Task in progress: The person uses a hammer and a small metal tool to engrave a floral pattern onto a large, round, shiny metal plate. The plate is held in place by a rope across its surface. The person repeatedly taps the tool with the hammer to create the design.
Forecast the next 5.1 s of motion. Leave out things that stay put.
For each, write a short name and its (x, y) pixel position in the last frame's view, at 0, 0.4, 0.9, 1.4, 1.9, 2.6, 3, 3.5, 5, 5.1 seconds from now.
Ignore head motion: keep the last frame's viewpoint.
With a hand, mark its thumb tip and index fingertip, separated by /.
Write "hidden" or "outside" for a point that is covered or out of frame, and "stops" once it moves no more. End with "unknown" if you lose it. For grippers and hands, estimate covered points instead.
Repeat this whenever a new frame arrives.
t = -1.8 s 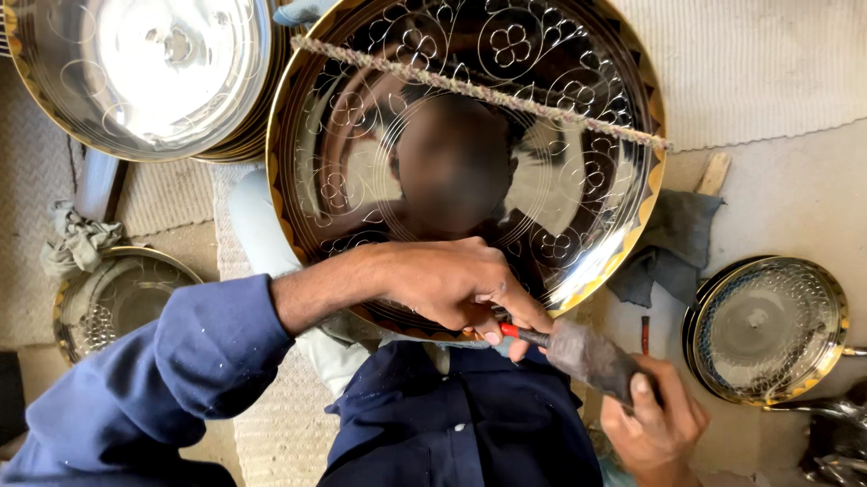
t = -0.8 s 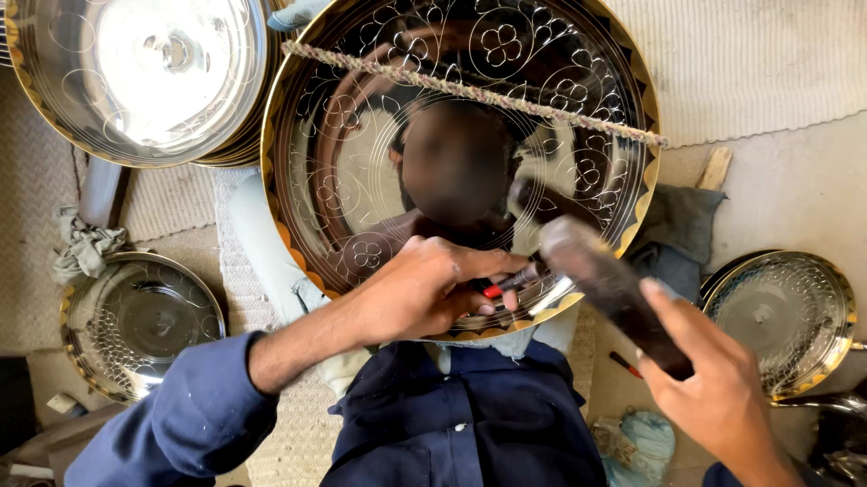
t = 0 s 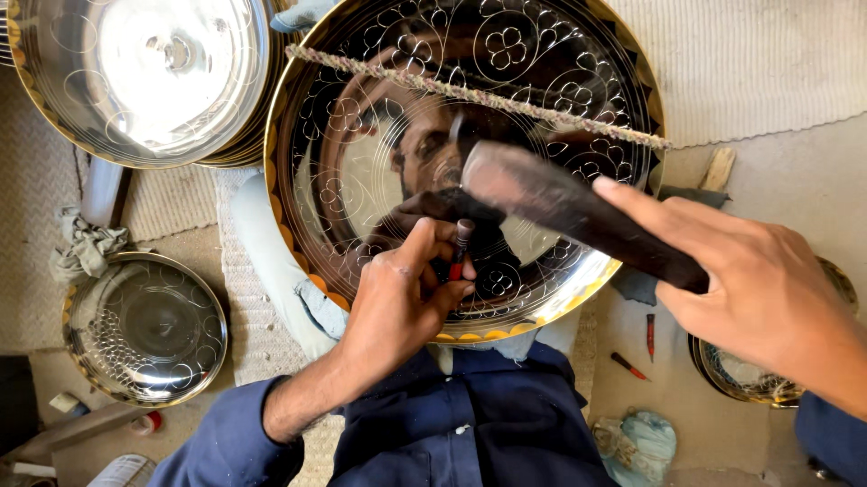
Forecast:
dark wooden mallet stick: (583, 214) (631, 236) (626, 237) (649, 217) (621, 264) (681, 329) (753, 227) (652, 271) (736, 316) (763, 319)
small metal chisel with red band: (459, 250) (496, 251) (501, 255) (505, 255) (520, 266) (382, 251) (388, 269) (342, 228) (524, 244) (523, 243)
left hand: (467, 289)/(454, 240) (495, 289)/(499, 235) (494, 290)/(505, 236) (497, 291)/(510, 238) (498, 299)/(531, 248) (413, 267)/(387, 224) (408, 268)/(390, 241) (350, 222)/(342, 197) (492, 265)/(540, 218) (495, 263)/(543, 221)
right hand: (669, 291)/(614, 200) (653, 292)/(669, 199) (663, 309)/(660, 212) (656, 309)/(652, 208) (651, 323)/(668, 238) (600, 307)/(676, 281) (624, 261)/(691, 214) (564, 306)/(604, 283) (620, 344)/(669, 334) (642, 347)/(721, 337)

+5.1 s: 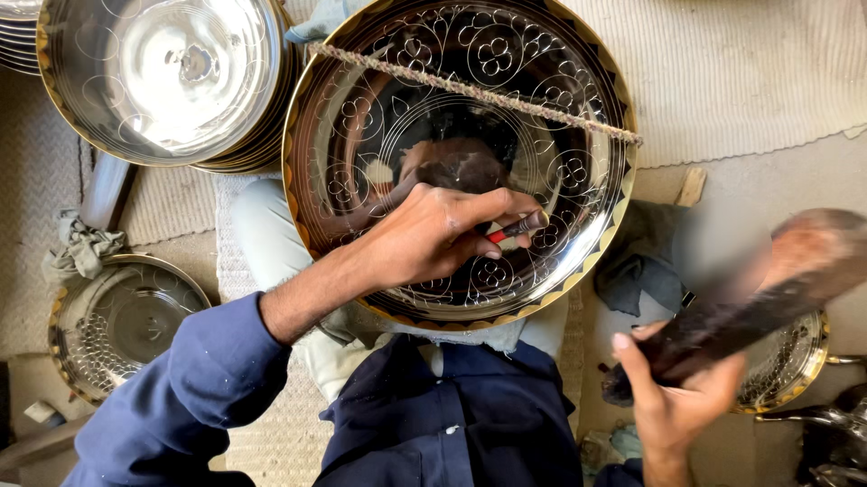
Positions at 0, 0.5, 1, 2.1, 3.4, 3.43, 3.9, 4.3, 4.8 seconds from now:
dark wooden mallet stick: (738, 306) (625, 247) (624, 237) (585, 325) (654, 188) (595, 207) (563, 198) (589, 249) (612, 336)
small metal chisel with red band: (516, 229) (509, 226) (513, 229) (528, 289) (500, 215) (494, 217) (454, 218) (501, 242) (519, 285)
left hand: (490, 250)/(534, 205) (484, 243)/(523, 200) (480, 243)/(527, 207) (499, 284)/(567, 287) (466, 234)/(500, 185) (464, 233)/(498, 185) (457, 230)/(458, 184) (469, 250)/(519, 219) (481, 280)/(555, 283)
right hand: (629, 338)/(702, 325) (640, 301)/(668, 239) (639, 303)/(675, 229) (572, 343)/(623, 338) (646, 257)/(690, 182) (643, 259)/(673, 183) (647, 250)/(604, 150) (625, 303)/(647, 226) (572, 342)/(621, 328)

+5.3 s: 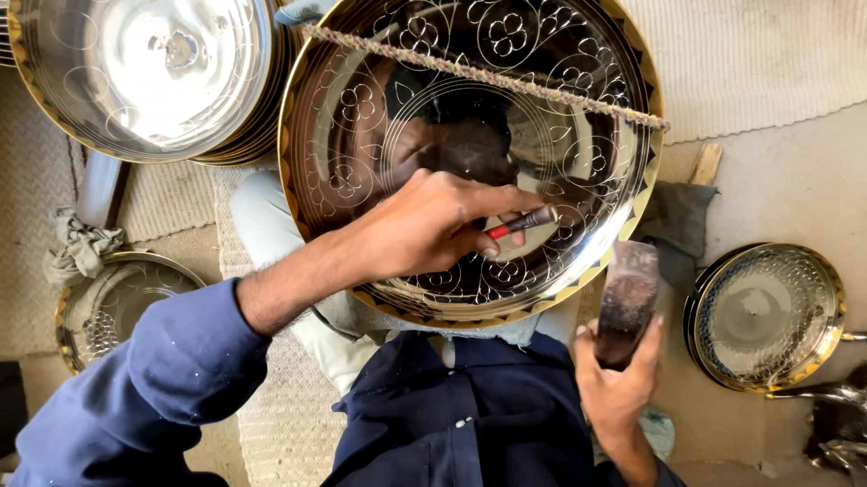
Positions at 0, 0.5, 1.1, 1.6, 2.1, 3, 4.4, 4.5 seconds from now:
dark wooden mallet stick: (626, 306) (655, 297) (627, 204) (576, 201) (589, 275) (607, 301) (556, 211) (577, 203)
small metal chisel with red band: (520, 223) (523, 254) (479, 213) (451, 215) (506, 251) (502, 237) (435, 218) (450, 215)
left hand: (487, 247)/(543, 213) (491, 261)/(553, 239) (459, 231)/(483, 189) (449, 232)/(449, 181) (478, 257)/(525, 234) (469, 255)/(516, 220) (441, 235)/(438, 189) (447, 235)/(450, 192)
right hand: (585, 330)/(655, 307) (619, 329)/(686, 308) (640, 283)/(645, 201) (654, 253)/(612, 165) (611, 322)/(649, 269) (600, 332)/(654, 310) (635, 258)/(601, 173) (634, 274)/(604, 192)

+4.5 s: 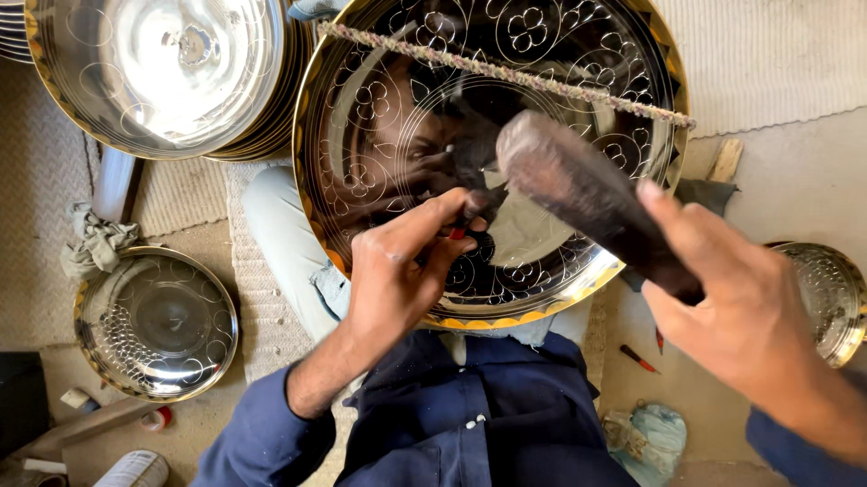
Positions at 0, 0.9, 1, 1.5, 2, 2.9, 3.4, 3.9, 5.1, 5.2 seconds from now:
dark wooden mallet stick: (599, 206) (766, 239) (677, 237) (571, 216) (660, 200) (576, 336) (663, 367) (579, 322) (569, 191) (567, 220)
small metal chisel with red band: (466, 218) (488, 229) (489, 232) (447, 228) (467, 228) (514, 309) (523, 307) (524, 297) (450, 228) (454, 235)
left hand: (462, 237)/(466, 194) (466, 250)/(500, 199) (461, 253)/(501, 202) (447, 246)/(450, 201) (457, 246)/(472, 213) (483, 313)/(547, 312) (492, 311)/(555, 311) (505, 293)/(561, 290) (453, 254)/(448, 208) (461, 254)/(459, 213)
right hand: (657, 280)/(628, 195) (660, 299)/(765, 231) (646, 302)/(685, 234) (663, 263)/(621, 179) (686, 264)/(753, 185) (588, 349)/(624, 343) (580, 352)/(624, 345) (580, 354)/(617, 343) (652, 265)/(610, 166) (659, 279)/(611, 194)

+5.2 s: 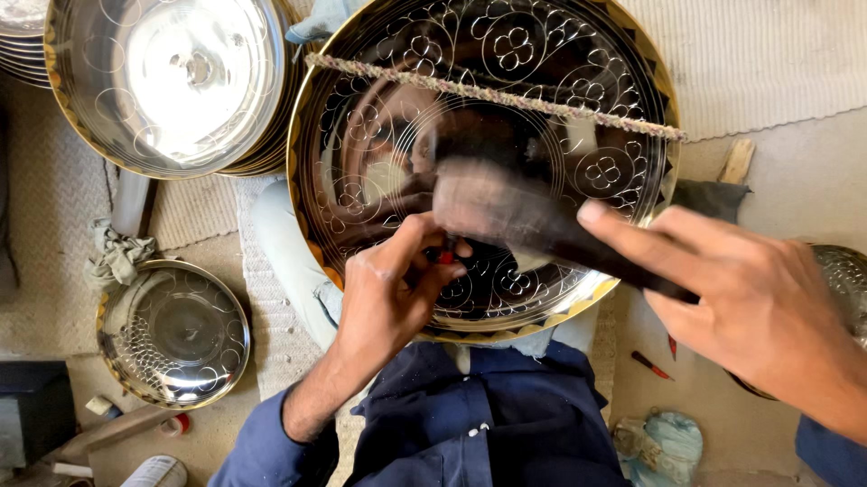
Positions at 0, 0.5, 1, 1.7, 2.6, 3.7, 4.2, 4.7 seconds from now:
dark wooden mallet stick: (562, 230) (615, 276) (584, 334) (641, 349) (627, 209) (596, 291) (611, 341) (606, 348)
small metal chisel with red band: (447, 248) (498, 259) (516, 314) (526, 311) (420, 252) (514, 280) (540, 285) (531, 317)
left hand: (455, 266)/(451, 226) (471, 286)/(509, 238) (479, 319)/(539, 310) (488, 318)/(551, 306) (447, 270)/(408, 235) (488, 298)/(535, 257) (484, 298)/(557, 287) (500, 324)/(565, 316)
right hand: (657, 288)/(604, 203) (628, 340)/(653, 257) (590, 374)/(633, 341) (597, 383)/(657, 365) (664, 269)/(702, 202) (630, 348)/(657, 277) (593, 378)/(644, 343) (609, 377)/(652, 356)

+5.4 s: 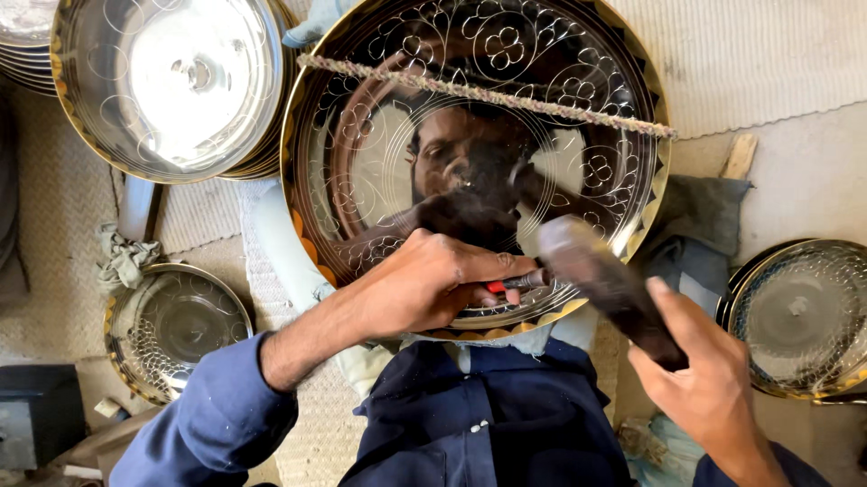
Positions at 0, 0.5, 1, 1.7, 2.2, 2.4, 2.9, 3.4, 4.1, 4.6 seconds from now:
dark wooden mallet stick: (614, 292) (585, 258) (616, 135) (575, 226) (662, 260) (619, 302) (739, 388) (683, 292) (567, 222) (570, 230)
small metal chisel with red band: (518, 281) (432, 244) (416, 254) (462, 255) (514, 272) (523, 256) (539, 312) (527, 276) (456, 246) (439, 233)
left hand: (483, 298)/(536, 260) (449, 266)/(436, 222) (447, 271)/(404, 239) (468, 274)/(470, 240) (475, 289)/(525, 250) (495, 284)/(539, 252) (508, 318)/(570, 315) (498, 288)/(544, 263) (458, 261)/(459, 214) (463, 257)/(447, 219)
right hand: (636, 340)/(668, 280) (651, 309)/(625, 231) (665, 240)/(690, 130) (661, 286)/(613, 194) (646, 333)/(672, 258) (620, 353)/(655, 293) (631, 377)/(718, 377) (630, 338)/(688, 294) (665, 260)/(607, 171) (647, 281)/(610, 191)

